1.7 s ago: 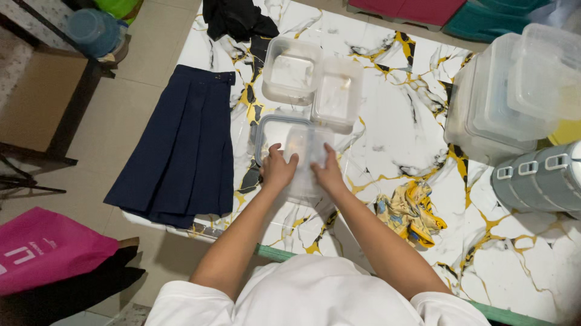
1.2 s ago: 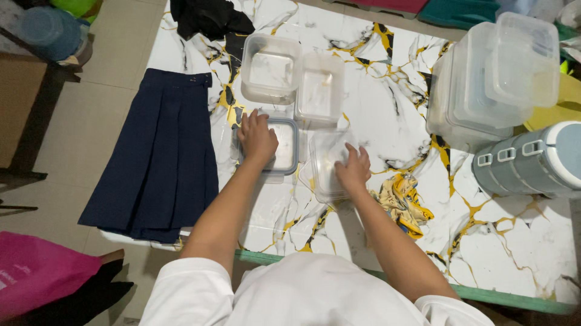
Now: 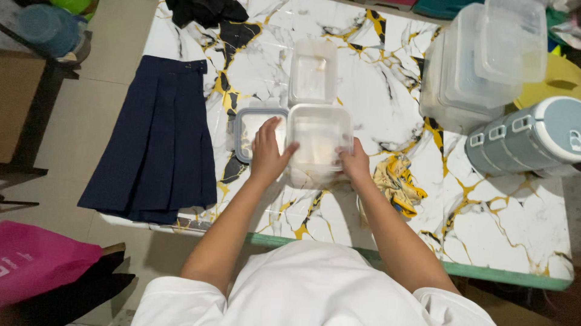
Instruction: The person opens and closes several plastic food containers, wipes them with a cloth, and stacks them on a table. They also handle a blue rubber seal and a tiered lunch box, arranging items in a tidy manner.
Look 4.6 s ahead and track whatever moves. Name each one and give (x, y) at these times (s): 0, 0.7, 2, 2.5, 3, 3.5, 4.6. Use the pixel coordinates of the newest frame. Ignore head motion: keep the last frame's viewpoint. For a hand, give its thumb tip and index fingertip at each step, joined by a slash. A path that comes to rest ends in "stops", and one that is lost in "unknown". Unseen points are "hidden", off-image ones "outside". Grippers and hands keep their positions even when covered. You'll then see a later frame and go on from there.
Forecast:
square clear plastic container: (320, 139) (356, 154) (426, 140) (402, 147) (390, 148) (400, 151) (385, 142)
yellow patterned cloth: (396, 186) (405, 177) (405, 168) (385, 174) (463, 130) (444, 140) (426, 140)
left hand: (303, 146)/(281, 118) (338, 133)/(330, 122) (407, 139)/(401, 121) (382, 124)/(374, 111) (370, 117)/(373, 132) (365, 123)/(376, 140) (350, 114)/(360, 125)
right hand: (339, 151)/(344, 139) (417, 175)/(426, 159) (408, 155)/(414, 144) (395, 189)/(388, 153) (470, 125)/(483, 115) (434, 126)/(440, 123) (443, 129)/(446, 122)

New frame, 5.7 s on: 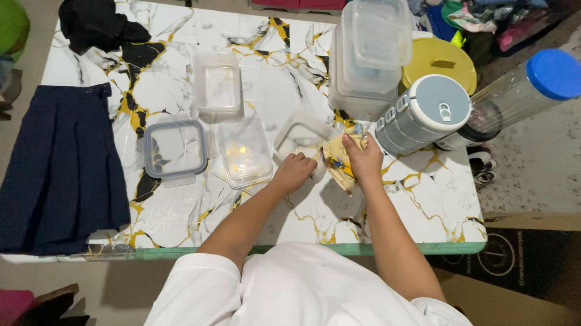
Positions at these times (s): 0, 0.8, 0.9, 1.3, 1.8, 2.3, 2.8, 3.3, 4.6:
square clear plastic container: (302, 141) (287, 148) stops
square clear clip-lock lid: (175, 149) (169, 151) (169, 154) (178, 152) (180, 160) (211, 144) (228, 140) (229, 142) (207, 150)
blue rubber seal: (175, 149) (169, 151) (169, 154) (178, 152) (180, 160) (211, 144) (228, 140) (229, 142) (207, 150)
yellow patterned cloth: (342, 158) (201, 183) (200, 183) (206, 182) (207, 183) (191, 173) (229, 143) (257, 134) (233, 206)
left hand: (312, 174)/(312, 166) (176, 163)/(160, 152) (167, 161)/(143, 151) (170, 161)/(147, 147) (177, 166)/(161, 163) (198, 148)/(200, 133) (220, 136)/(225, 122) (213, 136)/(222, 124) (184, 138)/(218, 132)
right hand: (345, 138)/(350, 137) (200, 166)/(209, 160) (200, 166)/(210, 160) (207, 165)/(215, 162) (210, 167)/(218, 162) (204, 178)/(196, 150) (247, 140)/(242, 116) (276, 131)/(291, 107) (239, 156)/(238, 143)

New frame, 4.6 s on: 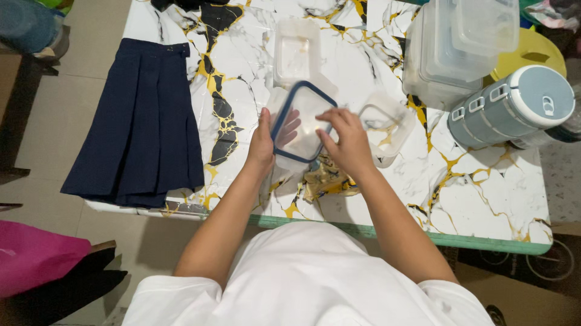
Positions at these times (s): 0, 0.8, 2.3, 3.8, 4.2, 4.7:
square clear clip-lock lid: (304, 122) (314, 144) (310, 139) (267, 85) (287, 91) (311, 108)
blue rubber seal: (304, 122) (315, 142) (313, 147) (303, 132) (286, 114) (286, 114)
yellow patterned cloth: (327, 181) (327, 181) (327, 181) (327, 181) (326, 180) (358, 146)
left hand: (263, 110)/(289, 108) (286, 113)/(307, 117) (301, 111)/(309, 115) (206, 81)/(225, 68) (235, 80)/(254, 71) (270, 89)/(288, 85)
right hand: (320, 133)/(320, 119) (330, 117)/(336, 110) (339, 126)/(344, 119) (325, 140)/(333, 129) (330, 157)/(337, 159) (350, 108)/(354, 114)

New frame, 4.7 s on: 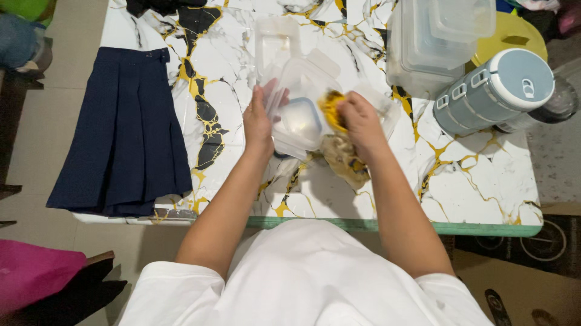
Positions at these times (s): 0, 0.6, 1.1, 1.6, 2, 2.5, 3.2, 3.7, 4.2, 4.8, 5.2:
square clear clip-lock lid: (300, 104) (307, 108) (302, 121) (302, 121) (300, 119) (303, 123) (305, 126) (307, 118) (306, 124) (311, 106) (299, 96)
yellow patterned cloth: (341, 140) (301, 120) (322, 153) (324, 144) (319, 155) (332, 142) (332, 152) (326, 161) (333, 152) (340, 160) (339, 153)
left hand: (257, 87)/(276, 82) (268, 96)/(285, 92) (279, 103)/(289, 98) (287, 106)/(296, 101) (282, 97)/(292, 98) (285, 100)/(299, 99) (290, 102)/(303, 102) (294, 97)/(304, 94) (291, 94)/(307, 95) (280, 85)/(299, 82) (259, 85)/(280, 77)
right hand: (339, 103)/(344, 109) (289, 123)/(300, 104) (317, 100)/(316, 96) (318, 92)/(329, 83) (303, 103)/(309, 101) (333, 95)/(340, 81) (328, 95)/(336, 94) (317, 118)/(312, 108) (341, 87)/(347, 84) (294, 121)/(294, 110) (306, 147)/(304, 138)

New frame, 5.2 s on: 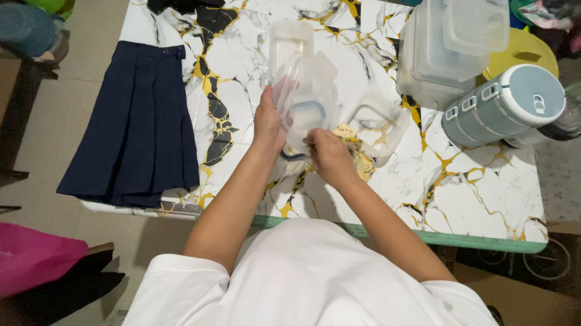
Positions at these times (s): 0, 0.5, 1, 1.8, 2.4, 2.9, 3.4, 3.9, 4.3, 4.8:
square clear clip-lock lid: (307, 98) (306, 93) (297, 90) (306, 83) (303, 92) (309, 89) (313, 84) (324, 80) (313, 76) (317, 95)
yellow patterned cloth: (352, 151) (354, 160) (319, 156) (329, 156) (335, 162) (346, 153) (336, 161) (330, 160) (341, 155) (351, 145)
left hand: (267, 86)/(288, 78) (259, 86)/(279, 76) (246, 84)/(265, 73) (294, 106)/(298, 100) (289, 106)/(296, 102) (291, 107)/(299, 102) (299, 106)/(305, 99) (309, 111)/(312, 100) (294, 106)/(299, 94) (306, 123)/(310, 110)
right hand: (312, 148)/(311, 139) (309, 139)/(313, 130) (325, 130)/(336, 122) (342, 126)/(337, 125) (338, 133)/(334, 129) (368, 106)/(372, 97) (336, 129)/(327, 123) (329, 135)/(322, 127) (370, 111)/(374, 104) (361, 65)/(371, 66)

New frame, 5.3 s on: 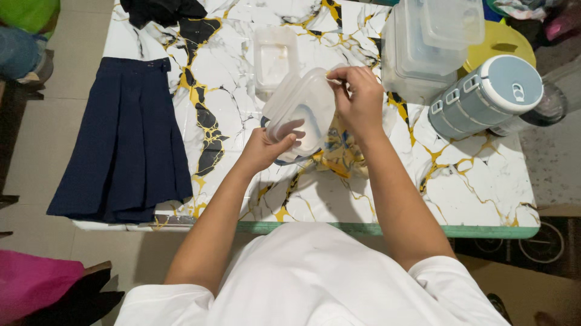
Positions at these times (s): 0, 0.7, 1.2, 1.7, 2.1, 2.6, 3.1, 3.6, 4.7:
square clear clip-lock lid: (302, 113) (292, 96) (224, 124) (235, 128) stops
blue rubber seal: (292, 135) (292, 135) (292, 135) (289, 127) (300, 126) (313, 144) (301, 135) (298, 138) (309, 127)
yellow patterned cloth: (341, 151) (333, 158) (335, 182) (329, 180) (325, 178) (325, 178) (315, 174) (319, 174) (340, 160)
left hand: (295, 137)/(300, 123) (285, 121)/(287, 107) (222, 132)/(225, 131) (285, 131)/(287, 120) (292, 120)/(294, 112) (319, 147)/(309, 145) (301, 140)/(294, 138) (302, 142)/(296, 142) (294, 125)/(309, 129)
right hand: (333, 82)/(334, 79) (333, 111)/(332, 107) (320, 145)/(323, 147) (323, 152)/(327, 149) (329, 152)/(329, 151) (327, 153)/(327, 142) (312, 154)/(313, 155) (317, 150)/(317, 148) (325, 140)/(322, 130)

